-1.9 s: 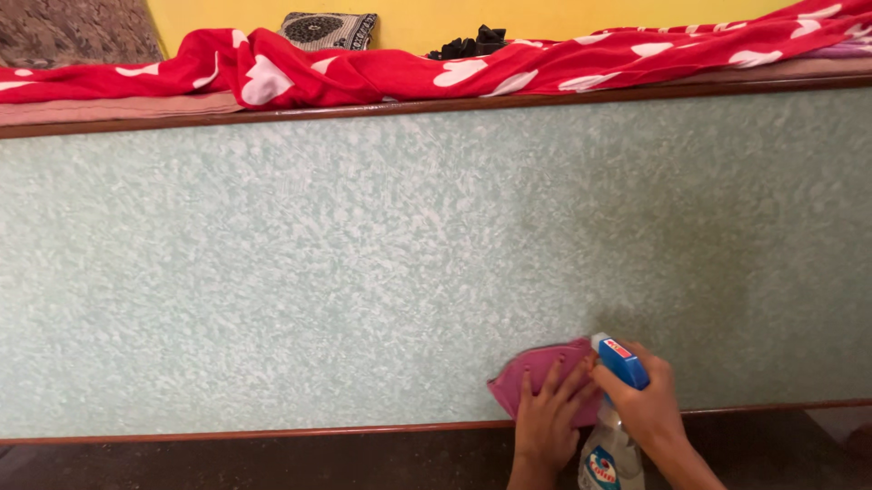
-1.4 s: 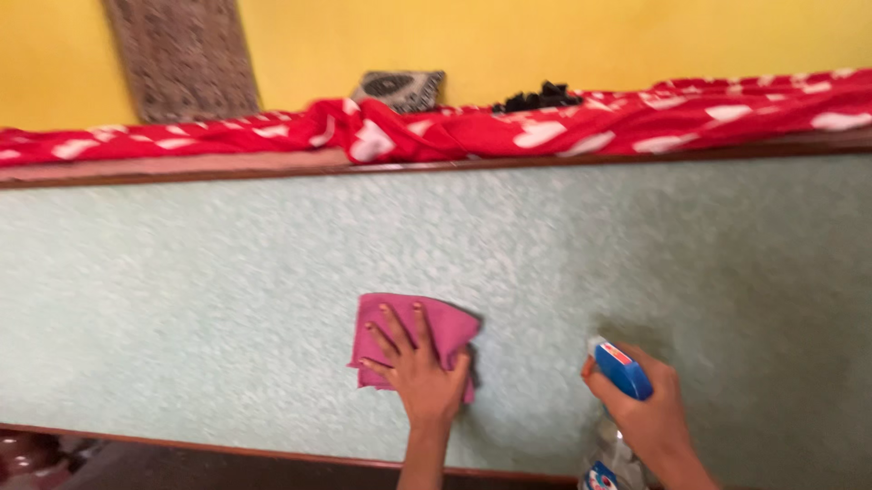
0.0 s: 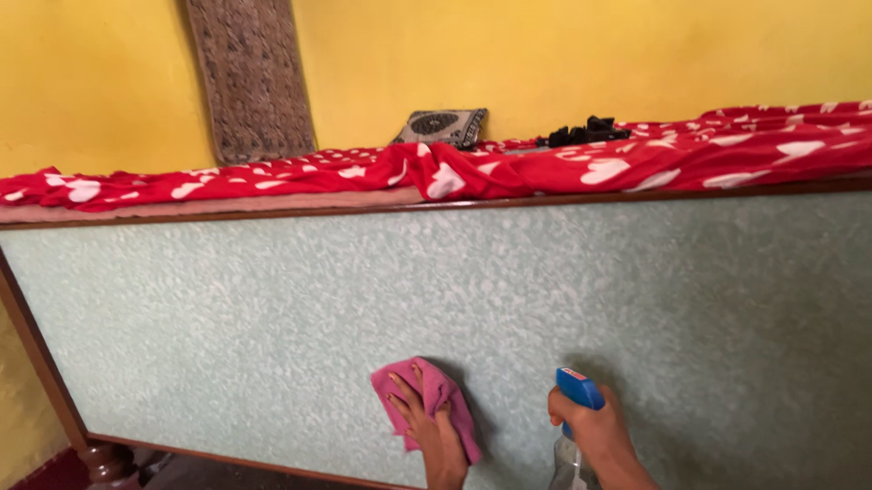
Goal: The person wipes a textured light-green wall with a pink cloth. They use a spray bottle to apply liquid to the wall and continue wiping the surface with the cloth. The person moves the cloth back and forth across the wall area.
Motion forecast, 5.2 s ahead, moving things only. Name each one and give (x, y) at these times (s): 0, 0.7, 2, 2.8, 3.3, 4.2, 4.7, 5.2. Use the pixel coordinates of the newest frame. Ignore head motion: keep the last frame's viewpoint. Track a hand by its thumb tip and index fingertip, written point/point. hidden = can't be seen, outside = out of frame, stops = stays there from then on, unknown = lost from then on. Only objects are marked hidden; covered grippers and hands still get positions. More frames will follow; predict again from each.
pink cloth: (425, 406) (462, 437) (524, 339) (456, 266) (524, 451) (510, 432) (796, 344) (781, 278)
spray bottle with blue nozzle: (576, 436) outside outside hidden hidden hidden hidden hidden
left hand: (445, 396)/(410, 367) (473, 428)/(432, 413) (468, 338)/(506, 314) (392, 380)/(373, 357) (427, 424)/(406, 398) (471, 430)/(459, 393) (577, 389)/(573, 347) (753, 309)/(753, 263)
right hand: (554, 398)/(557, 413) outside (544, 313)/(545, 282) (427, 304)/(405, 267) (527, 485)/(492, 455) (490, 469)/(475, 431) (747, 365)/(765, 319) (736, 317)/(742, 271)

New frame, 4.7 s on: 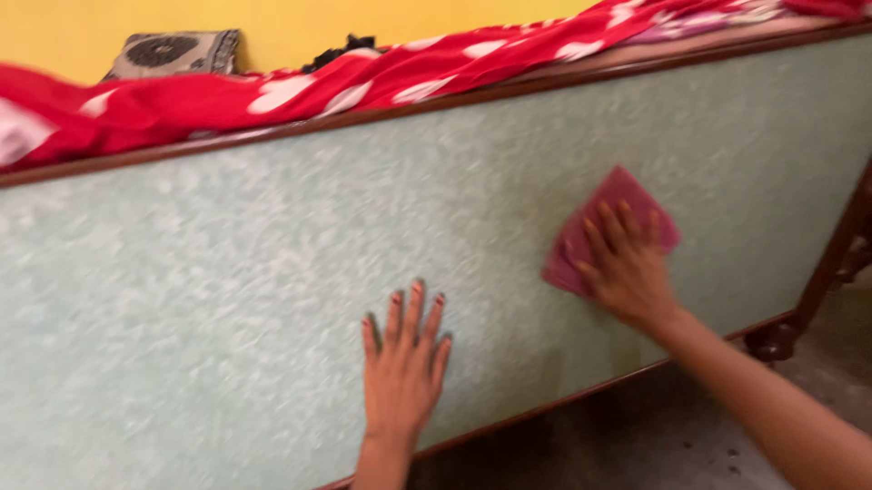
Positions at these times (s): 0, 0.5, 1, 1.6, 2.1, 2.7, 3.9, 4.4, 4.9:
pink cloth: (612, 237) (603, 178) (809, 145) (684, 288) (509, 294) (210, 359) (422, 163) (175, 187) outside
left hand: (447, 340)/(435, 295) (586, 212)/(586, 166) (809, 186)/(813, 126) (668, 321)/(679, 282) (492, 334)/(474, 291) (215, 402)/(139, 366) (409, 172)/(371, 131) (159, 217)/(72, 161) outside
right hand: (579, 265)/(588, 220) (570, 223)/(571, 177) (763, 181)/(806, 140) (658, 327)/(673, 284) (493, 342)/(484, 288) (219, 429)/(158, 361) (446, 196)/(405, 145) (204, 249)/(121, 171) outside

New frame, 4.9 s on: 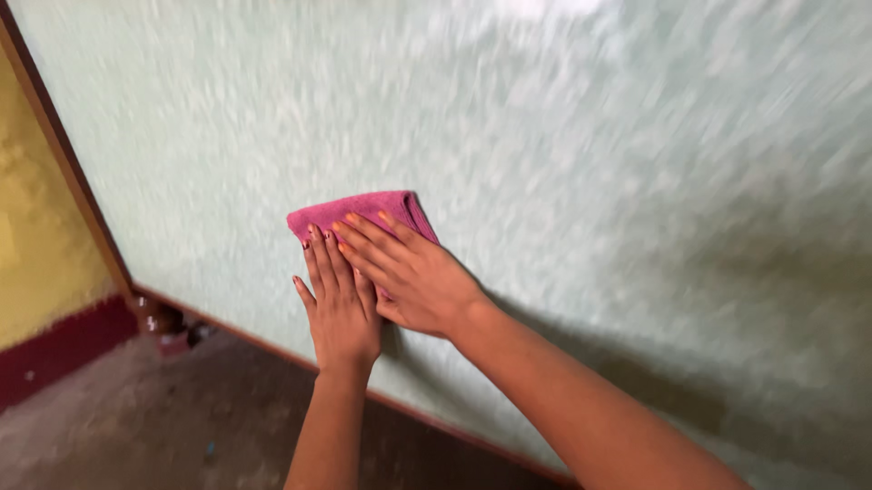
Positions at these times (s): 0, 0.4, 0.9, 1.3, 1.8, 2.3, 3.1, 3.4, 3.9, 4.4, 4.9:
pink cloth: (364, 241) (403, 340) (726, 451) outside (580, 415) (522, 396) outside (868, 192) outside outside hidden
left hand: (363, 270)/(325, 232) (410, 367)/(378, 331) (700, 481)/(690, 409) outside (557, 442)/(553, 382) (517, 429)/(503, 371) outside (821, 250)/(803, 133) outside outside unknown
right hand: (373, 291)/(341, 233) (422, 385)/(388, 336) outside/(701, 445) outside (586, 463)/(564, 412) (554, 451)/(522, 404) outside (831, 239)/(852, 156) outside outside unknown

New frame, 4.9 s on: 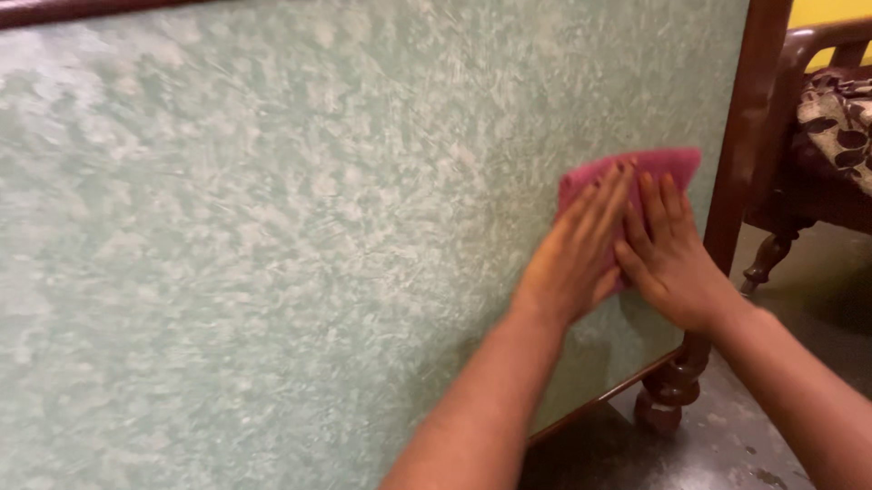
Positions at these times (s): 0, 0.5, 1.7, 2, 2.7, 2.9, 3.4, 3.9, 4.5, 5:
pink cloth: (627, 211) (557, 349) outside outside (511, 442) (589, 389) (596, 377) (346, 312) hidden hidden
left hand: (615, 270)/(626, 185) (546, 400)/(552, 328) outside outside outside/(504, 424) (565, 419)/(589, 364) (567, 413)/(596, 348) (337, 391)/(320, 254) unknown
right hand: (625, 255)/(625, 197) (558, 389)/(558, 343) outside outside (524, 484)/(511, 425) (594, 428)/(585, 376) (587, 417)/(590, 355) (363, 365)/(342, 275) unknown

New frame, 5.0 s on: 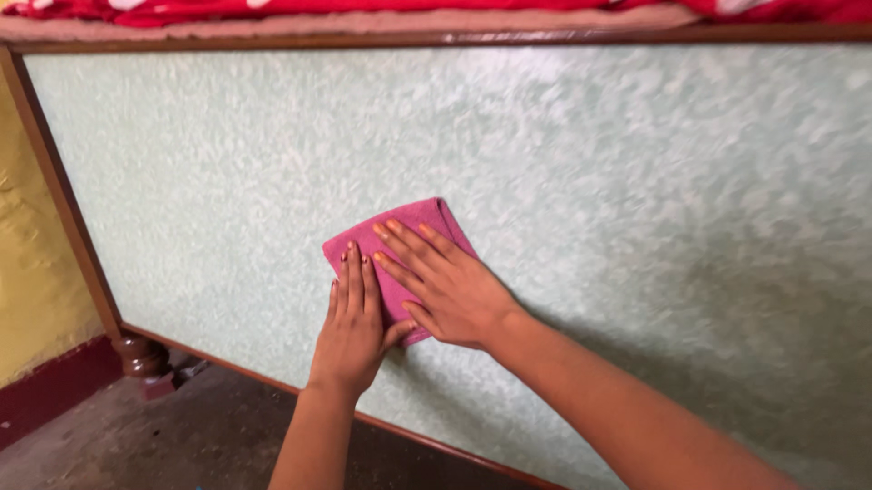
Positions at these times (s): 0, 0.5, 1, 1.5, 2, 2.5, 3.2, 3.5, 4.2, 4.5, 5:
pink cloth: (402, 268) (416, 344) (498, 231) (330, 178) (341, 315) (555, 401) (443, 367) (452, 390) (677, 220) (634, 245) (638, 302)
left hand: (418, 325)/(363, 258) (454, 399)/(385, 336) (498, 243)/(458, 202) (323, 187)/(293, 156) (344, 331)/(317, 309) (556, 428)/(538, 379) (436, 393)/(428, 339) (448, 419)/(441, 366) (664, 247)/(662, 166) (627, 262)/(621, 198) (637, 326)/(618, 270)
right hand: (405, 306)/(380, 248) (432, 383)/(400, 331) (513, 260)/(480, 217) (339, 209)/(310, 165) (354, 342)/(327, 308) (553, 442)/(541, 392) (447, 403)/(430, 355) (465, 422)/(446, 373) (684, 265)/(668, 186) (628, 280)/(626, 218) (657, 337)/(640, 287)

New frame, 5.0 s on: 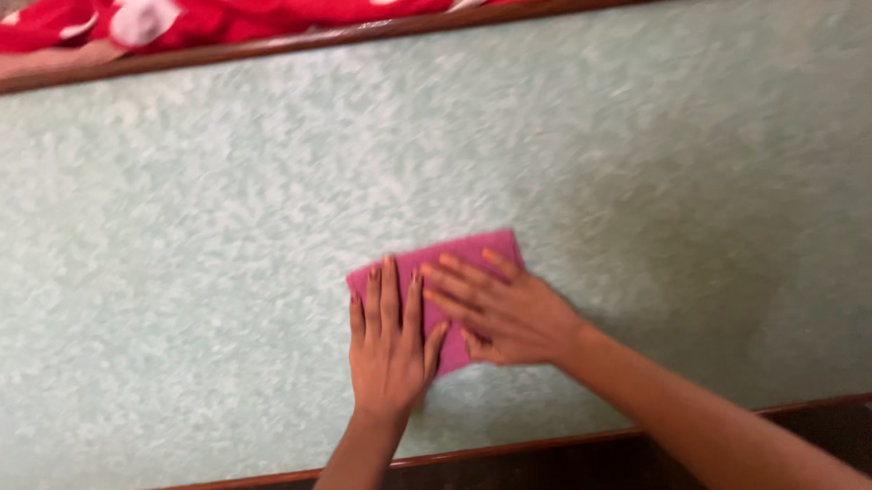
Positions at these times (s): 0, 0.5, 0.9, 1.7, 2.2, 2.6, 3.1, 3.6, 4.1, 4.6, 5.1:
pink cloth: (437, 299) (676, 146) outside (676, 373) (656, 197) (828, 239) (732, 342) (487, 138) (446, 266) (452, 359) (448, 360)
left hand: (443, 322)/(412, 273) (690, 165)/(674, 96) outside (665, 401)/(662, 352) (654, 219)/(636, 148) (810, 264)/(816, 198) (713, 372)/(725, 312) (486, 156)/(457, 88) (445, 279)/(411, 230) (456, 380)/(416, 340) (454, 414)/(411, 347)
right hand: (462, 328)/(432, 286) (687, 186)/(683, 128) outside (680, 403)/(675, 360) (653, 239)/(647, 162) (801, 283)/(815, 213) (726, 383)/(727, 330) (502, 175)/(472, 101) (457, 292)/(427, 239) (464, 395)/(435, 346) (475, 406)/(427, 344)

